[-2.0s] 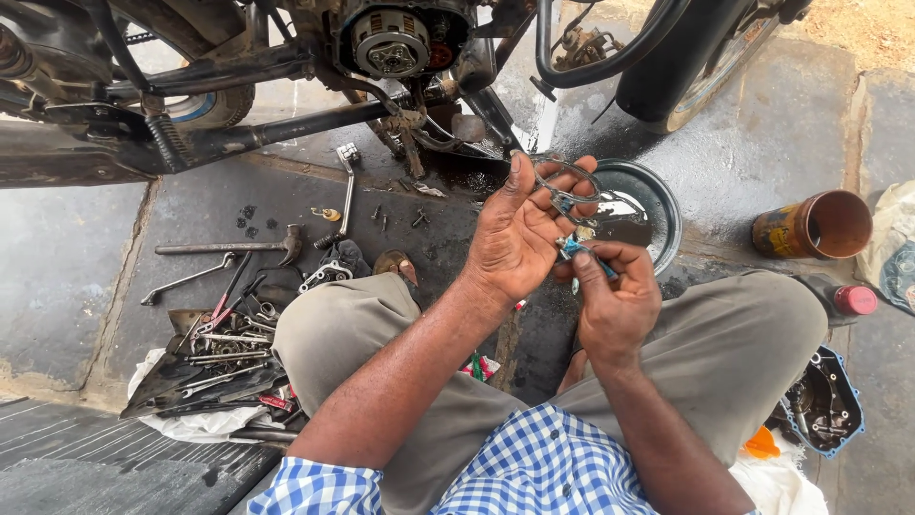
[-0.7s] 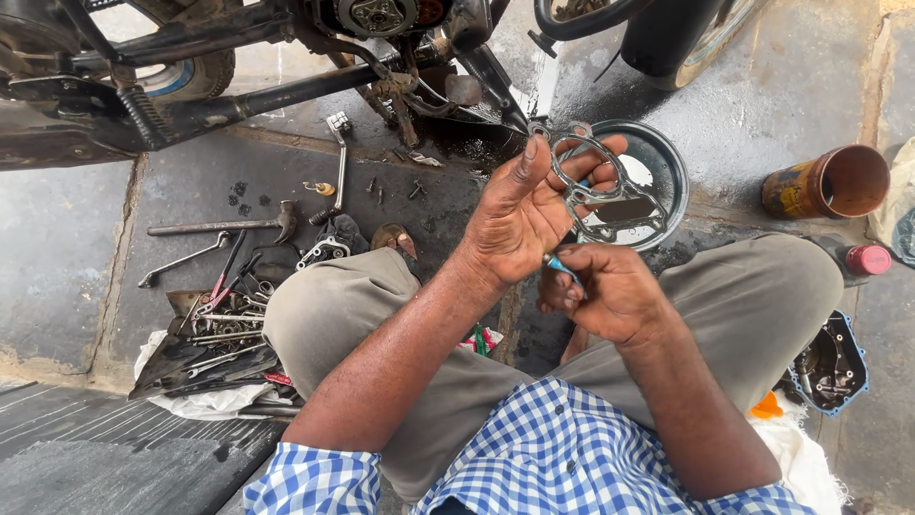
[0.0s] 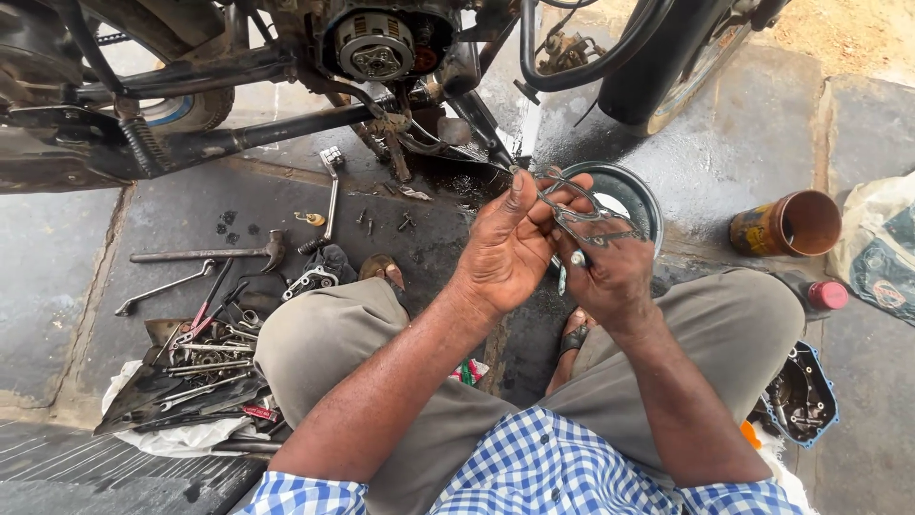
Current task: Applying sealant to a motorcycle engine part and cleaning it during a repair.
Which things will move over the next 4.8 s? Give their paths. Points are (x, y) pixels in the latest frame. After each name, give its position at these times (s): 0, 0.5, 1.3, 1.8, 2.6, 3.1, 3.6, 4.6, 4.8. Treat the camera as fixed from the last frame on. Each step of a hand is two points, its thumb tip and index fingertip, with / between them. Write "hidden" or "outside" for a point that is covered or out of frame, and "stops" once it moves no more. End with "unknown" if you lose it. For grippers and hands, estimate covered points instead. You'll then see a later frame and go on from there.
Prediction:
metal cylinder gasket: (578, 212) (570, 213) (579, 255) (564, 273) (568, 291) (566, 295) (561, 299) (540, 298) (535, 290)
small blue sealant tube: (578, 259) (685, 257) (662, 177) (652, 184) (619, 235) (616, 237) (606, 250) (597, 250) (584, 251)
left hand: (512, 177)/(555, 179) (507, 175)/(539, 174) (583, 311)/(603, 205) (577, 311)/(591, 218) (560, 317)/(592, 241) (557, 320)/(592, 241) (568, 341)/(597, 258) (557, 319)/(577, 251) (554, 317)/(568, 253)
right hand: (558, 234)/(561, 228) (640, 235)/(646, 221) (611, 199)/(606, 188) (606, 204)/(599, 197) (623, 252)/(621, 222) (627, 253)/(620, 226) (612, 265)/(634, 260) (620, 265)/(614, 240) (606, 252)/(608, 256)

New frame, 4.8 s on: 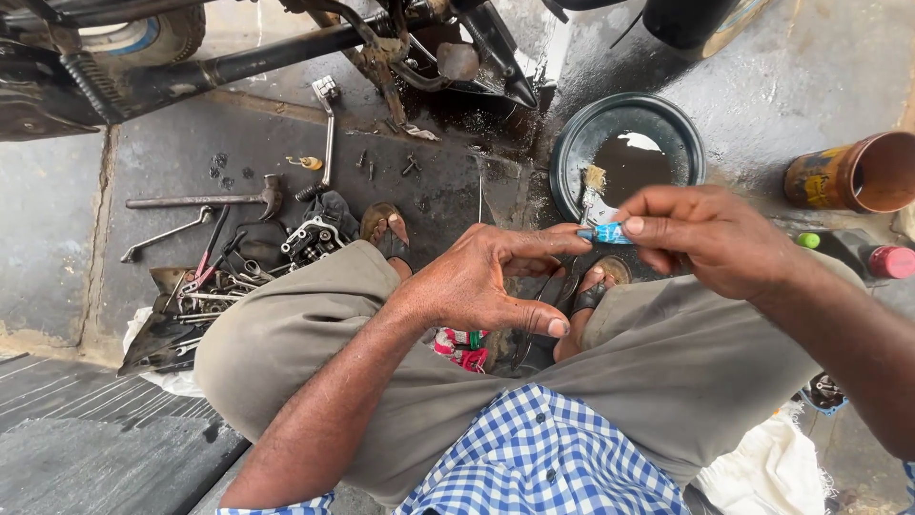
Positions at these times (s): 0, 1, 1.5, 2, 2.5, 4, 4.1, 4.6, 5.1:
metal cylinder gasket: (540, 298) hidden hidden hidden hidden (360, 90) (341, 95) (447, 102) (463, 160)
small blue sealant tube: (608, 233) (591, 204) (502, 74) (348, 126) (477, 106) (234, 320) stops
left hand: (559, 340)/(585, 250) (513, 329)/(520, 255) (375, 244)/(373, 169) (310, 195)/(329, 118) (395, 260)/(379, 174) (306, 154)/(345, 63) (218, 109)/(279, 34) (319, 81)/(402, 0) (372, 134)/(457, 34)
right hand: (634, 239)/(635, 241) (556, 182)/(572, 210) (510, 95)/(506, 95) (292, 164)/(293, 153) (385, 115)/(365, 108) (519, 12)/outside (568, 117)/(550, 102) (484, 197)/(452, 148) (585, 215)/(600, 160)

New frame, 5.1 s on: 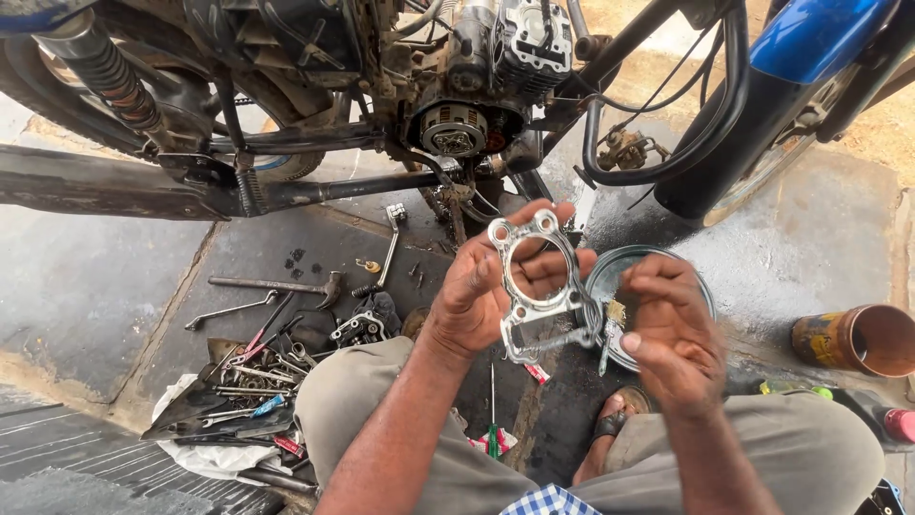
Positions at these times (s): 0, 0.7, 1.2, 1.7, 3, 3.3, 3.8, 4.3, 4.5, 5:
metal cylinder gasket: (543, 286) (559, 308) (558, 322) (561, 327) (546, 328) (549, 327) (555, 332) (568, 333) (572, 319) (566, 314)
left hand: (486, 261)/(544, 203) (519, 288)/(559, 233) (525, 305)/(567, 244) (524, 314)/(572, 248) (518, 315)/(581, 266) (526, 313)/(582, 272) (525, 308)/(578, 258) (528, 312)/(579, 254) (540, 318)/(576, 247) (541, 317)/(567, 245)
right hand: (632, 341)/(644, 298) (615, 402)/(584, 308) (600, 366)/(574, 281) (597, 354)/(575, 268) (563, 375)/(539, 274) (561, 350)/(548, 254) (574, 382)/(561, 274) (611, 410)/(571, 310) (584, 367)/(588, 312) (577, 391)/(548, 323)

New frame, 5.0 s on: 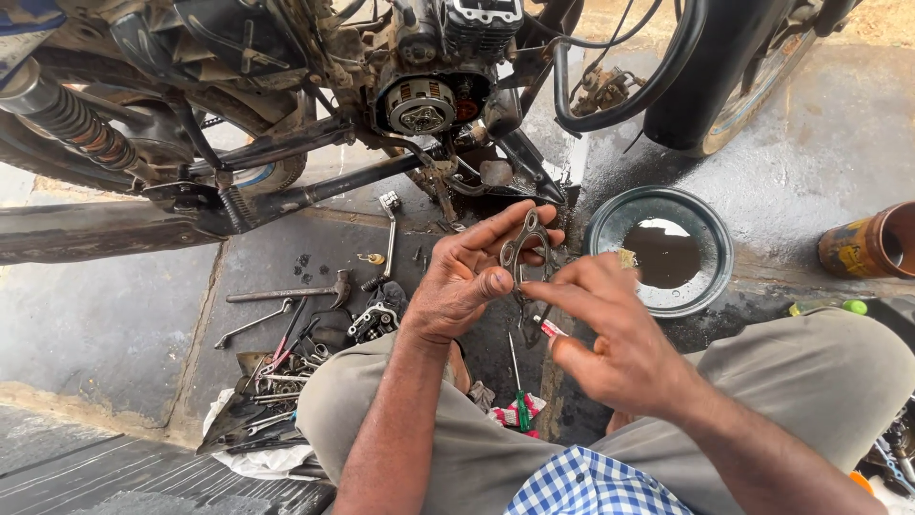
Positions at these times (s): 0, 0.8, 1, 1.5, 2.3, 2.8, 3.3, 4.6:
metal cylinder gasket: (532, 275) (514, 261) (519, 266) (515, 263) (514, 261) (507, 259) (506, 253) (502, 250)
left hand: (502, 282)/(529, 204) (501, 247)/(510, 187) (505, 231)/(520, 204) (441, 236)/(502, 196) (435, 237)/(485, 197) (435, 231)/(487, 195) (424, 227)/(484, 194) (420, 229)/(482, 189)
right hand: (560, 349)/(522, 286) (578, 332)/(521, 289) (557, 340)/(511, 294) (545, 330)/(498, 292) (557, 298)/(538, 258) (583, 249)/(523, 216) (574, 300)/(530, 265) (565, 337)/(518, 306)

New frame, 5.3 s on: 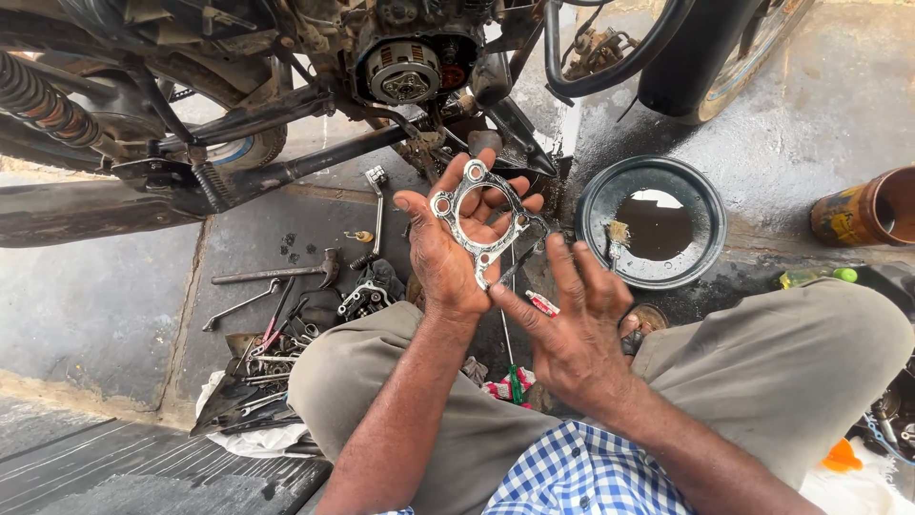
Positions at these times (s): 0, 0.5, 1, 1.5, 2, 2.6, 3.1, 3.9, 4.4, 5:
metal cylinder gasket: (486, 223) (490, 227) (493, 230) (499, 232) (512, 243) (514, 243) (512, 252) (510, 254) (547, 230) (563, 249)
left hand: (398, 201)/(465, 158) (401, 198)/(473, 164) (406, 201)/(475, 165) (414, 199)/(479, 167) (446, 199)/(514, 183) (450, 200)/(516, 186) (456, 202)/(525, 193) (449, 196)/(525, 178) (520, 203)/(524, 191) (536, 219)/(539, 224)
right hand: (541, 321)/(497, 295) (585, 278)/(546, 239) (563, 281)/(523, 234) (587, 254)/(530, 208) (576, 244)/(512, 203) (581, 254)/(520, 196) (563, 259)/(502, 211) (549, 269)/(491, 223) (565, 222)/(560, 215) (597, 204)/(591, 201)

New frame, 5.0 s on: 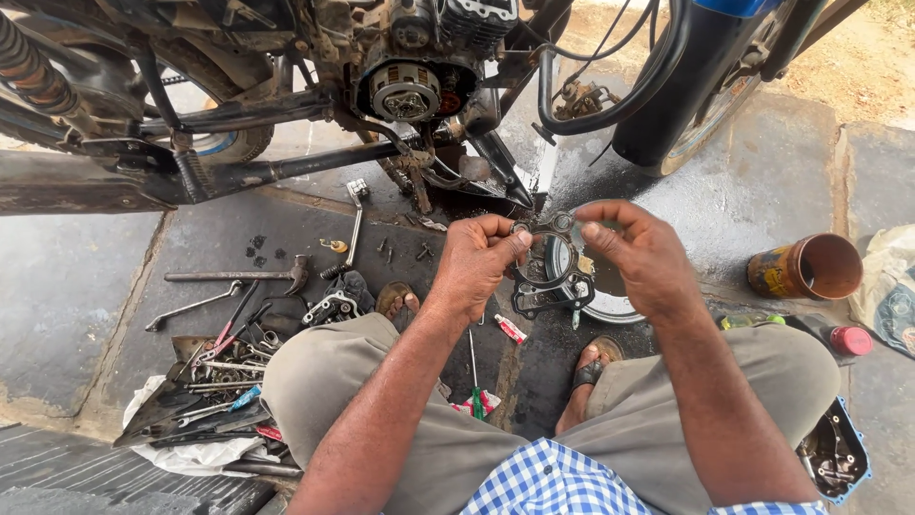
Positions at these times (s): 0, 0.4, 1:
right hand: (586, 226)/(579, 224) (569, 239)/(570, 239) (581, 230)/(582, 230)

